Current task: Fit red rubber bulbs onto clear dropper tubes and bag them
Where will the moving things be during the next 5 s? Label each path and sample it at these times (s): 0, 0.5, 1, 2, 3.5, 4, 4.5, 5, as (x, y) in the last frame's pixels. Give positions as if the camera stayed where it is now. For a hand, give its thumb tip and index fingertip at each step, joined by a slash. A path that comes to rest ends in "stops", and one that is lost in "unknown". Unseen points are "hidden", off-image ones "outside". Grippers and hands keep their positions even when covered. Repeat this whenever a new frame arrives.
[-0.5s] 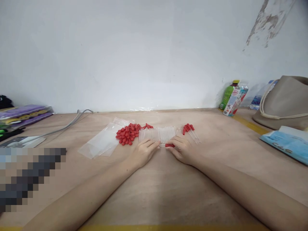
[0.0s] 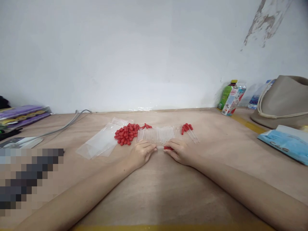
red rubber bulb: (167, 148) (171, 137) (193, 116) (184, 130) (181, 127) stops
clear dropper tube: (160, 148) (163, 141) (192, 127) hidden hidden hidden hidden hidden
red rubber bulb: (182, 131) (182, 131) (182, 131) hidden (172, 141) (171, 140) (172, 140) (171, 143)
clear dropper tube: hidden hidden hidden hidden hidden (142, 133) (151, 133) (161, 141)
left hand: (156, 149)/(158, 148) (159, 147)/(161, 142) (157, 144)/(155, 136) (156, 144)/(155, 138) (149, 139)/(146, 138) (141, 136)/(141, 139) (145, 138)/(152, 133) (149, 146)/(160, 140)
right hand: (166, 151)/(164, 150) (166, 139)/(164, 134) (188, 117)/(189, 115) (187, 133)/(182, 134) (170, 142)/(169, 139) (170, 142)/(168, 140) (171, 142)/(169, 142) (169, 145)/(167, 145)

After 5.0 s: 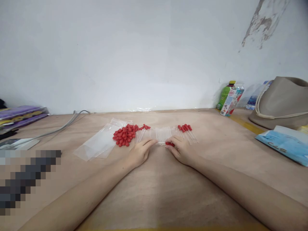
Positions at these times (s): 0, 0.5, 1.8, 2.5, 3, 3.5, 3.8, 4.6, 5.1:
red rubber bulb: (169, 144) (170, 146) (170, 148) (170, 150) (170, 146) (169, 148) (169, 147) (195, 119) (194, 123)
clear dropper tube: (159, 142) (161, 146) (160, 148) (160, 149) (160, 147) (160, 149) (160, 148) (194, 129) (195, 133)
left hand: (148, 147)/(158, 141) (148, 149)/(160, 145) (155, 149)/(157, 147) (156, 152)/(158, 151) (155, 148)/(157, 149) (156, 151)/(157, 152) (156, 150)/(158, 150) (158, 150)/(161, 146) (158, 151)/(161, 147)
right hand: (168, 146)/(166, 146) (168, 148)/(167, 148) (169, 149)/(167, 148) (167, 152)/(166, 153) (169, 149)/(166, 147) (168, 151)/(165, 151) (167, 150)/(165, 148) (189, 119)/(189, 116) (188, 122)/(190, 122)

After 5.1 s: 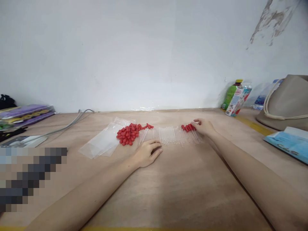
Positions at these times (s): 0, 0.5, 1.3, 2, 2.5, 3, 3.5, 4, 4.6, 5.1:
red rubber bulb: hidden hidden hidden hidden (150, 122) (149, 141) (155, 144) (156, 146) (156, 148) (154, 145)
clear dropper tube: hidden hidden (178, 135) (169, 139) (168, 137) (167, 143) (163, 144) (163, 146) (164, 148) (164, 145)
left hand: (161, 150)/(164, 146) (161, 150)/(164, 147) (160, 148)/(161, 145) (151, 126)/(147, 124) (151, 123)/(150, 122) (152, 142)/(153, 139) (157, 145)/(158, 145) (157, 148)/(160, 147) (159, 149)/(160, 150) (159, 148)/(159, 145)
right hand: (192, 122)/(194, 121) (185, 134)/(187, 136) (177, 130)/(179, 131) (173, 141)/(171, 141) (173, 141)/(170, 140) (172, 144)/(170, 144) (168, 147)/(165, 146) (168, 148)/(164, 149) (169, 149)/(168, 152) (167, 147)/(166, 148)

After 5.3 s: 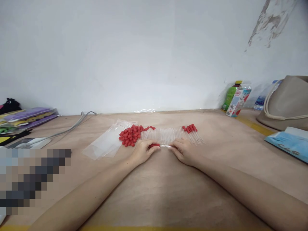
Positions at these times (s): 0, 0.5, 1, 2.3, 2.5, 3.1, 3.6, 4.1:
left hand: (160, 147)/(160, 146) (161, 151)/(162, 150) (161, 150)/(161, 147) (161, 151)/(161, 148) (160, 150)/(162, 152) (159, 149)/(161, 151) (161, 153)/(162, 153) (162, 153)/(163, 150)
right hand: (170, 148)/(169, 149) (171, 148)/(174, 155) (170, 148)/(170, 151) (171, 148)/(173, 152) (171, 148)/(174, 153) (173, 149)/(171, 151) (170, 150)/(172, 155) (170, 153)/(173, 158)

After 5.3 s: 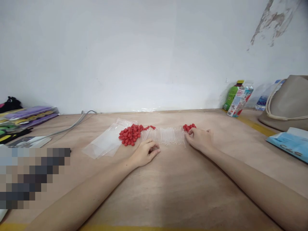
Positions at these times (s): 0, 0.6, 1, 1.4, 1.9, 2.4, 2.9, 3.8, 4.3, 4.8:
red rubber bulb: (153, 127) (153, 127) (153, 127) (154, 127) (152, 132) (156, 145) (156, 146) (158, 150) (156, 147) (157, 151)
clear dropper tube: hidden hidden (173, 137) (168, 142) (168, 141) (166, 145) (165, 146) (166, 150) (166, 147) (167, 150)
left hand: (160, 151)/(160, 149) (159, 148)/(158, 147) (149, 128)/(152, 127) (152, 129)/(154, 129) (154, 135)/(156, 130) (159, 147)/(155, 147) (160, 148)/(162, 145) (161, 152)/(165, 149) (160, 150)/(162, 141) (163, 154)/(164, 144)
right hand: (188, 133)/(190, 136) (187, 134)/(189, 139) (177, 138)/(178, 140) (176, 144)/(171, 143) (176, 144)/(169, 142) (172, 146)/(169, 145) (170, 148)/(166, 147) (170, 150)/(168, 152) (171, 148)/(169, 149) (170, 149)/(170, 153)

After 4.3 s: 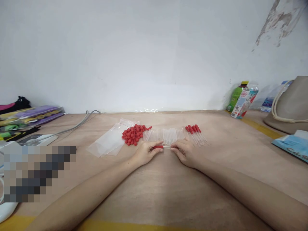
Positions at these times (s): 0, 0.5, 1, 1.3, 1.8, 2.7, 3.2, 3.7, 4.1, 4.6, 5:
red rubber bulb: (159, 147) (160, 150) (160, 149) (175, 131) (194, 126) stops
clear dropper tube: (168, 148) (169, 150) (169, 149) (184, 134) (200, 132) hidden hidden hidden hidden hidden hidden
red rubber bulb: (150, 128) (150, 128) (150, 128) (150, 128) (150, 128) (150, 128) (150, 128) (154, 122) (156, 141) (159, 141) (160, 146)
clear dropper tube: hidden hidden hidden hidden hidden hidden (175, 141) (172, 142) (168, 143) (167, 144) (167, 146)
left hand: (162, 150)/(165, 141) (165, 154)/(167, 144) (165, 153)/(168, 146) (160, 150)/(162, 139) (160, 150)/(162, 142) (160, 150)/(161, 142) (152, 129)/(150, 126) (155, 122)/(152, 122) (158, 142)/(158, 139) (161, 143)/(162, 142) (162, 147)/(163, 147)
right hand: (173, 148)/(172, 149) (172, 149)/(173, 154) (170, 149)/(173, 155) (186, 136)/(183, 136) (199, 130)/(197, 129) (190, 137)/(190, 137) (178, 142)/(177, 142) (178, 143)/(175, 143) (173, 145)/(171, 145) (172, 145)/(170, 145) (171, 147)/(168, 147)

